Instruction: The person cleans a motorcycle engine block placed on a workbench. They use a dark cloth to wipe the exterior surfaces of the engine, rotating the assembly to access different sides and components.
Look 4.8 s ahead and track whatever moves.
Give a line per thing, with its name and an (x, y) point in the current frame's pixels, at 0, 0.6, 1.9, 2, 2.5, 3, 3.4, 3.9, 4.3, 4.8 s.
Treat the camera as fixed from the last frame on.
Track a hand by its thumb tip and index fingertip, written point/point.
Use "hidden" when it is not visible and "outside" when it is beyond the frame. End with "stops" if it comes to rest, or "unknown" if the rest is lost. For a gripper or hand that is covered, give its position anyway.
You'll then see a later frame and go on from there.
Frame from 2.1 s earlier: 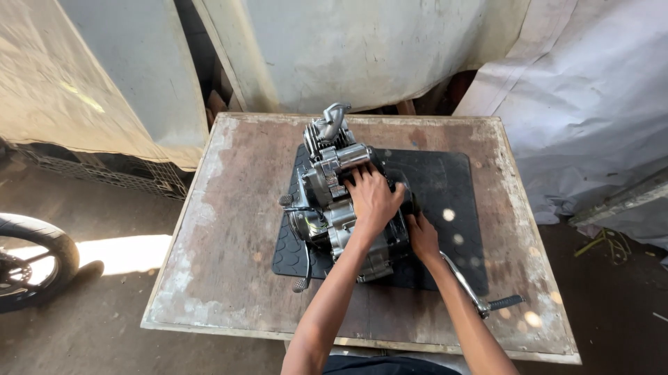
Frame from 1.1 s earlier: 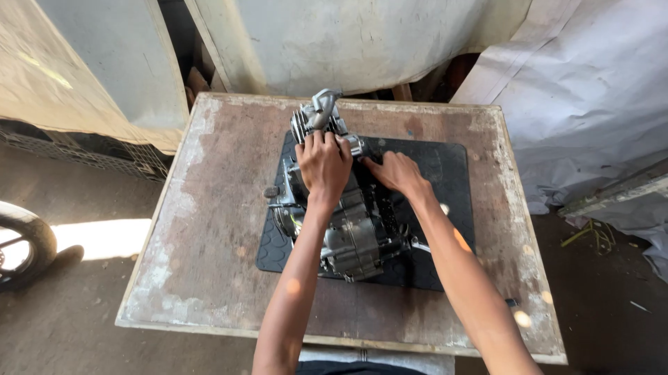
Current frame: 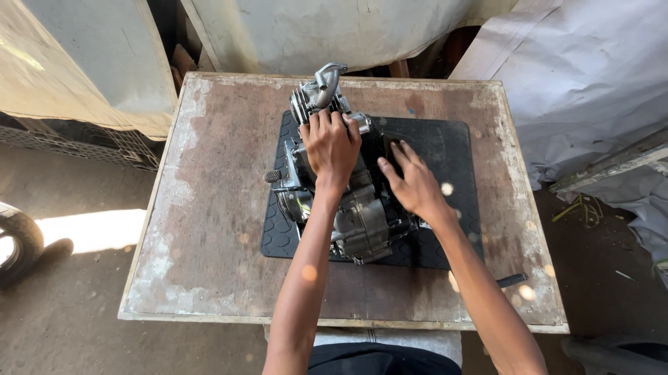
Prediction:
silver and black motorcycle engine: (339, 177) (346, 176) (338, 173) (339, 172) (338, 172) (343, 178) (344, 195) (336, 186) (341, 172) (339, 169)
dark olive cloth: (392, 151) (393, 141) (377, 132) (378, 129) (387, 138) (397, 163) (396, 196) (409, 171) (408, 98) (399, 75)
left hand: (342, 116)/(339, 123) (338, 116)/(337, 124) (336, 118)/(335, 125) (336, 117)/(335, 124) (328, 111)/(327, 111) (324, 111)/(324, 112) (330, 114)/(330, 119) (326, 122)/(306, 123) (329, 115)/(316, 117) (352, 105)/(328, 109)
right hand: (382, 162)/(393, 148) (381, 131)/(393, 140) (367, 132)/(372, 116) (368, 120)/(375, 122) (381, 129)/(386, 139) (396, 147)/(396, 154) (402, 194)/(405, 196) (418, 158)/(419, 162) (418, 79)/(426, 82) (385, 72)/(381, 76)

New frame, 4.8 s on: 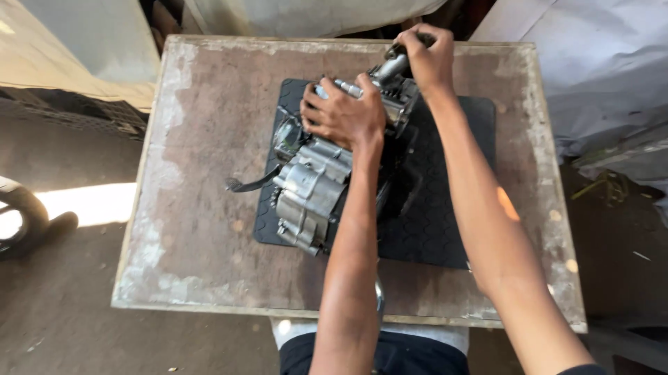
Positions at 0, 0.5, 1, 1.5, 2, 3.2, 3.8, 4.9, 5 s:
silver and black motorcycle engine: (342, 154) (347, 150) (356, 151) (356, 159) (365, 159) (354, 162) (357, 168) (362, 176) (362, 175)
dark olive cloth: (420, 41) (423, 53) (437, 65) (463, 101) (471, 94) (467, 105) (467, 108) (474, 125) (476, 126)
black rubber mat: (380, 172) (380, 172) (380, 172) (382, 184) (393, 201) (383, 213) stops
left hand: (361, 77)/(331, 81) (370, 75)/(339, 81) (382, 79)/(355, 82) (407, 96)/(379, 87) (388, 111)/(367, 97) (337, 131)/(320, 111) (337, 155)/(309, 119) (301, 147)/(302, 148) (298, 148)/(300, 145)
right hand: (403, 36)/(397, 41) (413, 52)/(396, 51) (426, 63)/(412, 64) (456, 103)/(446, 89) (464, 90)/(459, 91) (456, 98)/(444, 105) (458, 102)/(450, 107) (466, 119)/(454, 123) (467, 119)/(455, 122)

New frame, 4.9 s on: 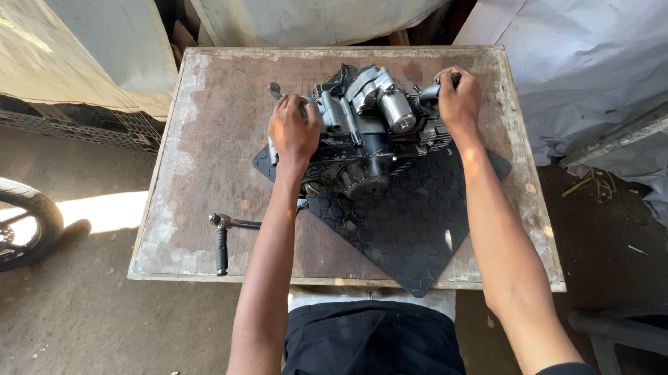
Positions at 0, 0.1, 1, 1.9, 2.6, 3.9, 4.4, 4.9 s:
silver and black motorcycle engine: (359, 131) (359, 130) (353, 130) (350, 130) (346, 131) (347, 127) (343, 126) (347, 121)
dark olive cloth: (453, 79) (454, 79) (458, 105) (461, 114) (459, 121) (453, 142) (439, 152) (430, 166)
left hand: (305, 106)/(306, 108) (302, 107)/(304, 105) (286, 100)/(290, 100) (277, 97)/(288, 98) (277, 94)/(287, 94) (268, 99)/(278, 102) (267, 100)/(272, 104) (385, 122)/(386, 115)
right hand: (445, 73)/(436, 81) (446, 73)/(437, 79) (453, 97)/(441, 102) (453, 110)/(442, 108) (450, 117)/(440, 114) (467, 114)/(454, 105) (441, 136)/(436, 115) (415, 161)/(427, 118)

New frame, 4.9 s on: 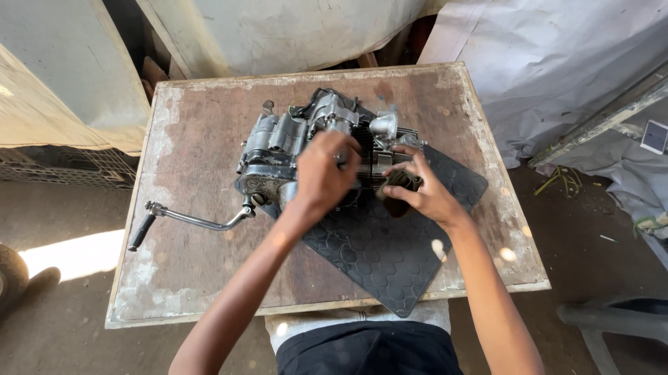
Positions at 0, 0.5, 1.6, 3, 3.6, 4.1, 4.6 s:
silver and black motorcycle engine: (313, 152) (313, 152) (313, 152) (321, 161) (323, 159) (333, 163) (334, 165)
dark olive cloth: (400, 192) (401, 196) (375, 168) (280, 125) (280, 134) (297, 132) (305, 122)
left hand: (354, 153)/(354, 148) (377, 193)/(382, 180) (367, 179)/(370, 173) (296, 135)/(290, 109) (313, 156)/(299, 133) (326, 150)/(319, 133) (327, 131)/(325, 124)
right hand: (386, 189)/(392, 147) (399, 200)/(407, 143) (401, 152)/(390, 141) (361, 130)/(368, 127) (370, 129)/(379, 130) (393, 139)/(394, 139) (395, 142)/(396, 143)

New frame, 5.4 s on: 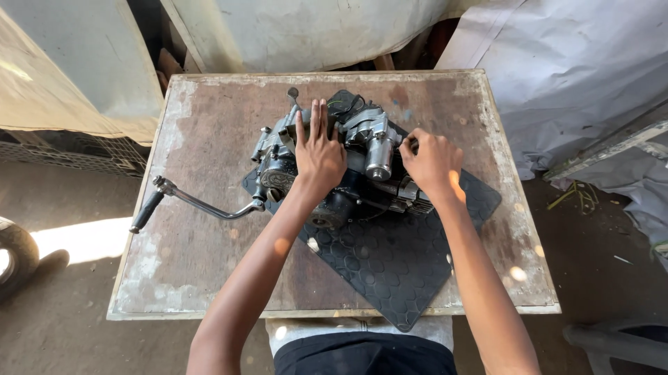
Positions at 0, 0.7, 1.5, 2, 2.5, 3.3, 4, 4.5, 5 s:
dark olive cloth: (315, 128) (303, 167) (323, 130) (320, 155) (323, 135) (295, 123) (307, 123) (317, 131) (329, 135)
left hand: (342, 147)/(337, 128) (344, 184)/(327, 152) (364, 161)/(340, 121) (366, 184)/(340, 146) (361, 168)/(338, 129) (312, 126)/(298, 109) (348, 158)/(332, 117) (361, 169)/(347, 113) (352, 171)/(337, 95)

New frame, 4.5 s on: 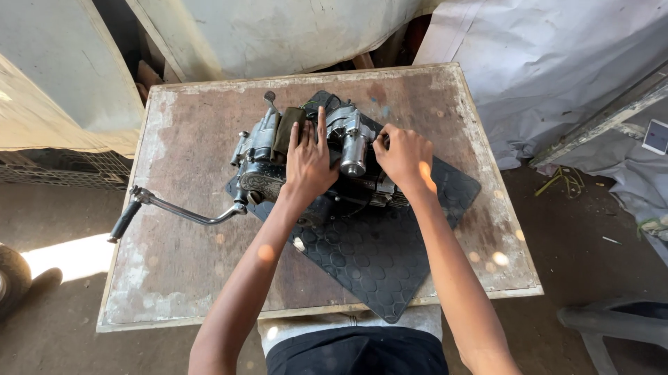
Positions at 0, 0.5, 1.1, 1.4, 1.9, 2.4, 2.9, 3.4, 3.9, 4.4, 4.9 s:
dark olive cloth: (292, 129) (303, 132) (283, 125) (275, 119) (176, 102) (241, 143) (245, 129) (272, 118) (269, 121) (280, 124) (307, 124)
left hand: (339, 164)/(319, 109) (329, 166)/(307, 92) (317, 160)/(296, 118) (302, 143)/(289, 113) (197, 100)/(193, 118) (265, 143)/(253, 129) (284, 152)/(260, 119) (316, 156)/(282, 113) (315, 153)/(281, 88) (322, 150)/(296, 98) (335, 165)/(324, 115)

